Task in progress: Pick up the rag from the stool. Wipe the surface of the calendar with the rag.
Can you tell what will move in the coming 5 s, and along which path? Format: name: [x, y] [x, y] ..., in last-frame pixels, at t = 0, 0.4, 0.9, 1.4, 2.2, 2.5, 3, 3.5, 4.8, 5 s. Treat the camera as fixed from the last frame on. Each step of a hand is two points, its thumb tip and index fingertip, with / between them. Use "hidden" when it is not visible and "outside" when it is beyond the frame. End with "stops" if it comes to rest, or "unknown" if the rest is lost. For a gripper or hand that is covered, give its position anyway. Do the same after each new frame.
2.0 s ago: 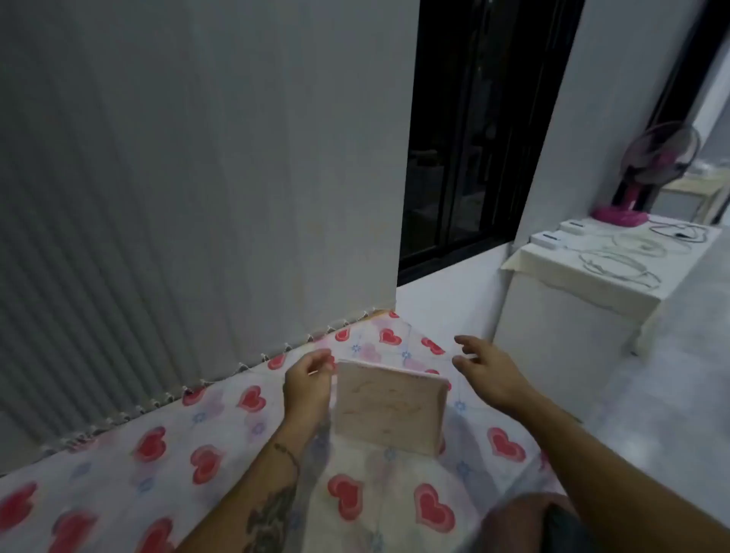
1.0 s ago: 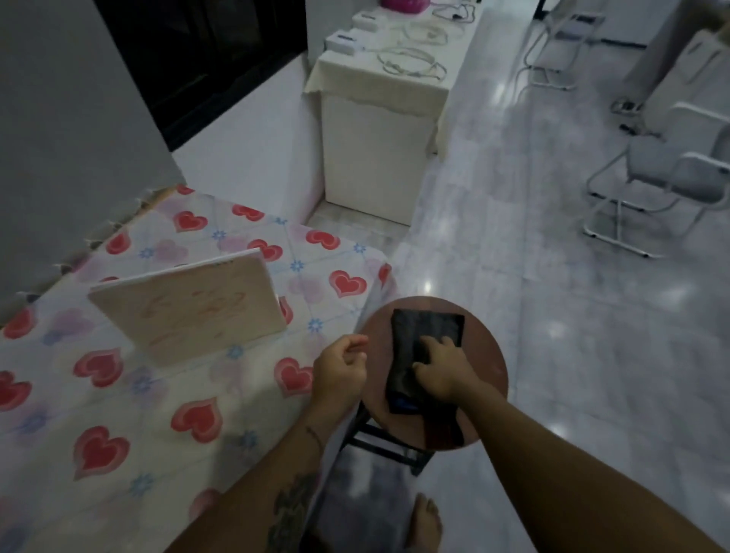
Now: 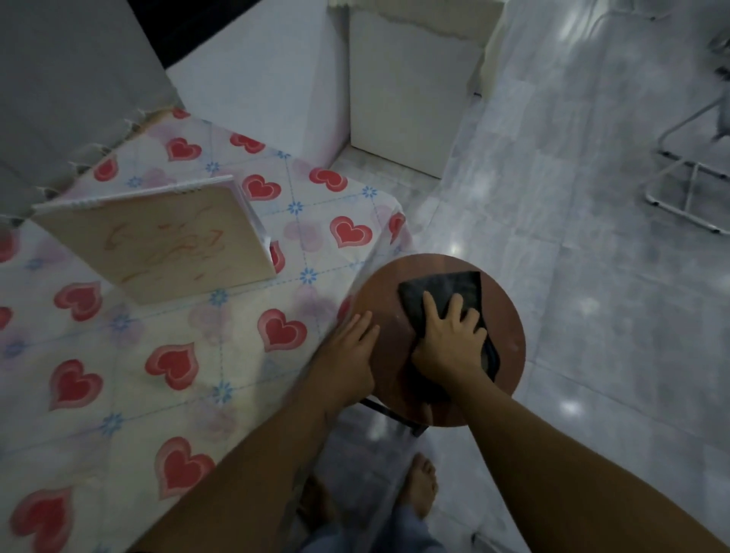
cream spiral desk calendar: [165, 241] [165, 241] [165, 241] [157, 251] [148, 283] [155, 289] [272, 328] [212, 353] outside outside
dark gray rag: [448, 325] [410, 384] hidden outside hidden hidden hidden hidden hidden hidden
left hand: [367, 358]/[376, 317] [326, 341]/[339, 317] [76, 288]/[72, 248] [73, 230]/[70, 210] [8, 245]/[6, 208] [48, 243]/outside [153, 280]/[147, 225] outside unknown
right hand: [410, 349]/[428, 291] [411, 335]/[410, 288] [258, 212]/[254, 140] [226, 212]/[219, 141] [196, 238]/[174, 177] [222, 250]/[193, 206] [336, 317]/[294, 246] [239, 369]/[152, 299] unknown

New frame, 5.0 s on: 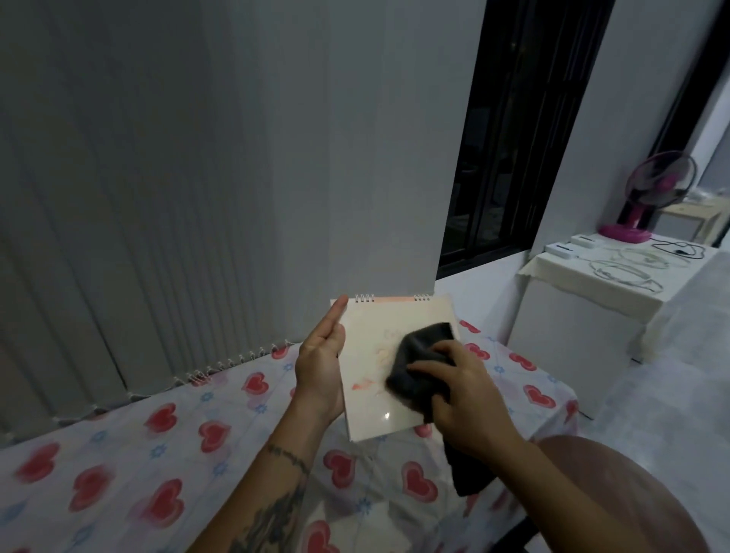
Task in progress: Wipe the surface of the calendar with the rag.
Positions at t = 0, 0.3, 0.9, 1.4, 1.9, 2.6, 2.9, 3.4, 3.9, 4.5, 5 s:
cream spiral desk calendar: [403, 361] [419, 355] [409, 345] [424, 361] [429, 362] [421, 353] [438, 358] [419, 341] [408, 329] [424, 345] [426, 355]
dark gray rag: [433, 388] [422, 375] [407, 401] [421, 369] [425, 366] [420, 384] [450, 360] [433, 359] [399, 382] [430, 352] [413, 365]
left hand: [340, 325]/[351, 300] [358, 320]/[365, 293] [347, 325]/[346, 295] [362, 325]/[359, 292] [362, 330]/[371, 303] [351, 326]/[359, 297] [369, 334]/[377, 305] [351, 325]/[358, 294] [337, 315]/[346, 283] [358, 312]/[367, 283] [349, 300]/[368, 280]
right hand: [429, 390]/[411, 361] [402, 384]/[395, 340] [408, 434]/[379, 393] [409, 362]/[406, 327] [389, 371]/[388, 313] [403, 404]/[393, 350] [419, 340]/[423, 293] [423, 363]/[406, 318] [395, 411]/[371, 362] [415, 357]/[403, 313] [403, 378]/[379, 337]

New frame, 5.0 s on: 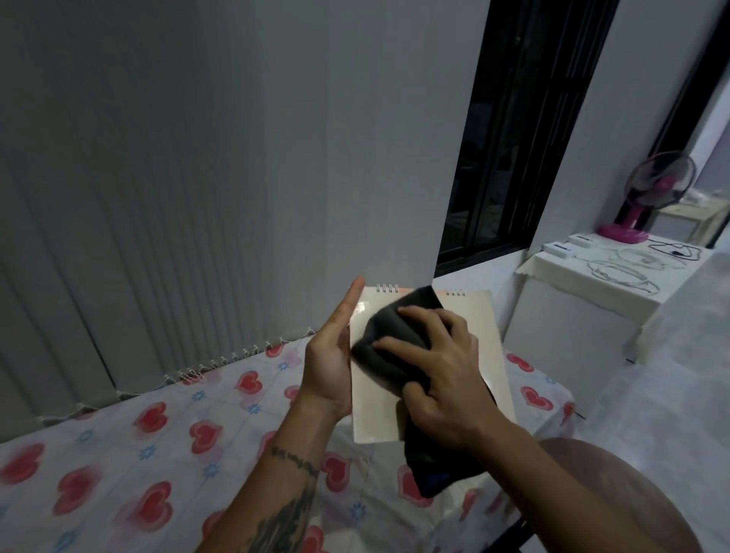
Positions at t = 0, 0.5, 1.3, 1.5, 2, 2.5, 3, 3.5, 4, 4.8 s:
cream spiral desk calendar: [425, 359] [419, 360] [425, 360] [421, 360] [413, 369] [406, 365] [394, 346] [378, 333] [387, 348] [389, 353]
dark gray rag: [413, 371] [400, 389] [409, 358] [406, 361] [416, 362] [403, 370] [390, 387] [430, 382] [459, 351] [456, 374]
left hand: [347, 300]/[367, 279] [322, 295]/[360, 287] [332, 305]/[363, 291] [347, 315]/[353, 289] [346, 328]/[356, 306] [330, 326]/[344, 305] [321, 321]/[333, 303] [310, 317]/[321, 299] [319, 321]/[335, 307] [324, 320]/[337, 306]
right hand: [402, 384]/[378, 340] [392, 406]/[361, 369] [394, 351]/[378, 311] [393, 365]/[376, 328] [398, 365]/[386, 326] [379, 377]/[359, 346] [375, 401]/[350, 371] [417, 388]/[399, 354] [443, 350]/[433, 319] [448, 366]/[441, 329]

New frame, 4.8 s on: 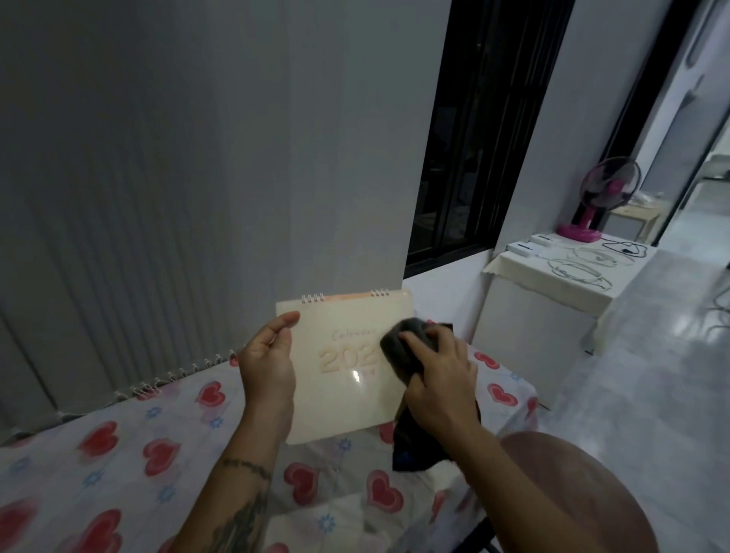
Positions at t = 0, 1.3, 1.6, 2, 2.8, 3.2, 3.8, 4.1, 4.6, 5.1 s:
cream spiral desk calendar: [352, 360] [360, 354] [330, 340] [357, 339] [381, 362] [364, 359] [372, 369] [374, 378] [379, 384] [376, 372]
dark gray rag: [420, 379] [366, 397] [405, 405] [362, 418] [369, 419] [400, 421] [382, 377] [366, 376] [408, 379] [385, 387]
left hand: [283, 329]/[297, 314] [288, 335]/[303, 320] [255, 344]/[272, 324] [283, 346]/[300, 326] [309, 346]/[325, 325] [295, 344]/[307, 324] [303, 341]/[320, 324] [307, 347]/[324, 329] [313, 347]/[332, 332] [308, 346]/[324, 329]
right hand: [412, 370]/[405, 333] [358, 408]/[339, 369] [398, 415]/[376, 379] [356, 437]/[330, 405] [362, 441]/[334, 408] [395, 434]/[368, 408] [369, 372]/[355, 348] [351, 372]/[333, 339] [391, 365]/[386, 331] [372, 388]/[358, 355]

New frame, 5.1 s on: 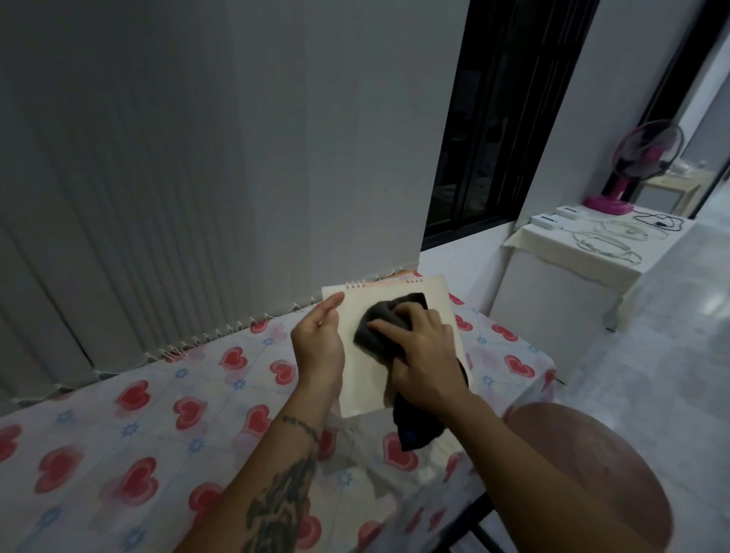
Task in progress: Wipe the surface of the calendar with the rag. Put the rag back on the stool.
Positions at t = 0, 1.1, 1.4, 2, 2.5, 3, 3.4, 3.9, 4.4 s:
cream spiral desk calendar: [394, 340] [387, 337] [381, 348] [348, 427] [343, 437] [334, 433] stops
dark gray rag: [403, 353] [427, 374] [390, 386] [384, 425] [387, 433] [505, 427] [621, 438] [617, 458] [623, 437]
left hand: [327, 312]/[343, 296] [320, 317]/[334, 300] [315, 330]/[331, 315] [292, 422]/[304, 399] [283, 422]/[290, 411] [469, 416]/[478, 406] [560, 435]/[569, 425] [540, 441]/[541, 433] [539, 416]/[542, 410]
right hand: [390, 355]/[376, 322] [422, 367]/[403, 337] [385, 394]/[363, 359] [396, 426]/[393, 396] [398, 439]/[395, 407] [489, 442]/[479, 405] [584, 465]/[576, 429] [593, 460]/[577, 436] [599, 438]/[591, 422]

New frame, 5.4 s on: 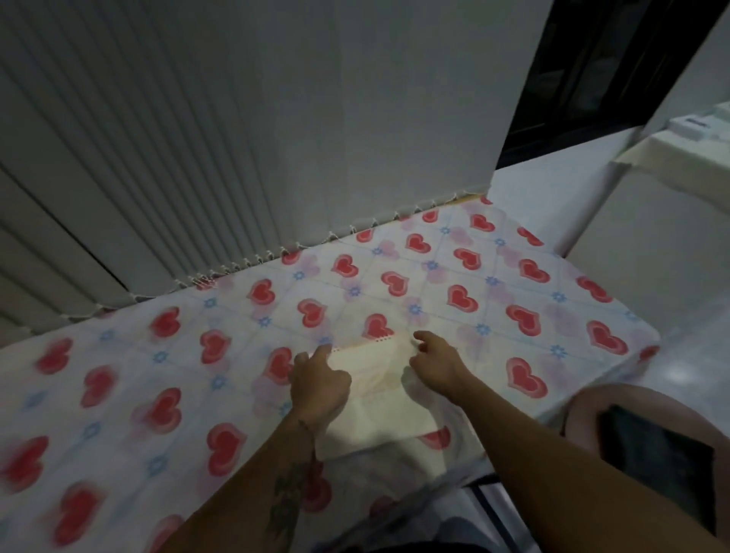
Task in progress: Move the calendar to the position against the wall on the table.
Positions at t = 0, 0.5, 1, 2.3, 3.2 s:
cream spiral desk calendar: [376, 393] [373, 392] [332, 312] [313, 269] [311, 248]
left hand: [339, 377]/[330, 350] [326, 354]/[319, 339] [273, 286]/[270, 263] [253, 261]/[255, 237] [263, 244]/[255, 215]
right hand: [413, 359]/[416, 335] [405, 349]/[410, 330] [369, 280]/[374, 245] [355, 235]/[344, 207] [346, 227]/[341, 191]

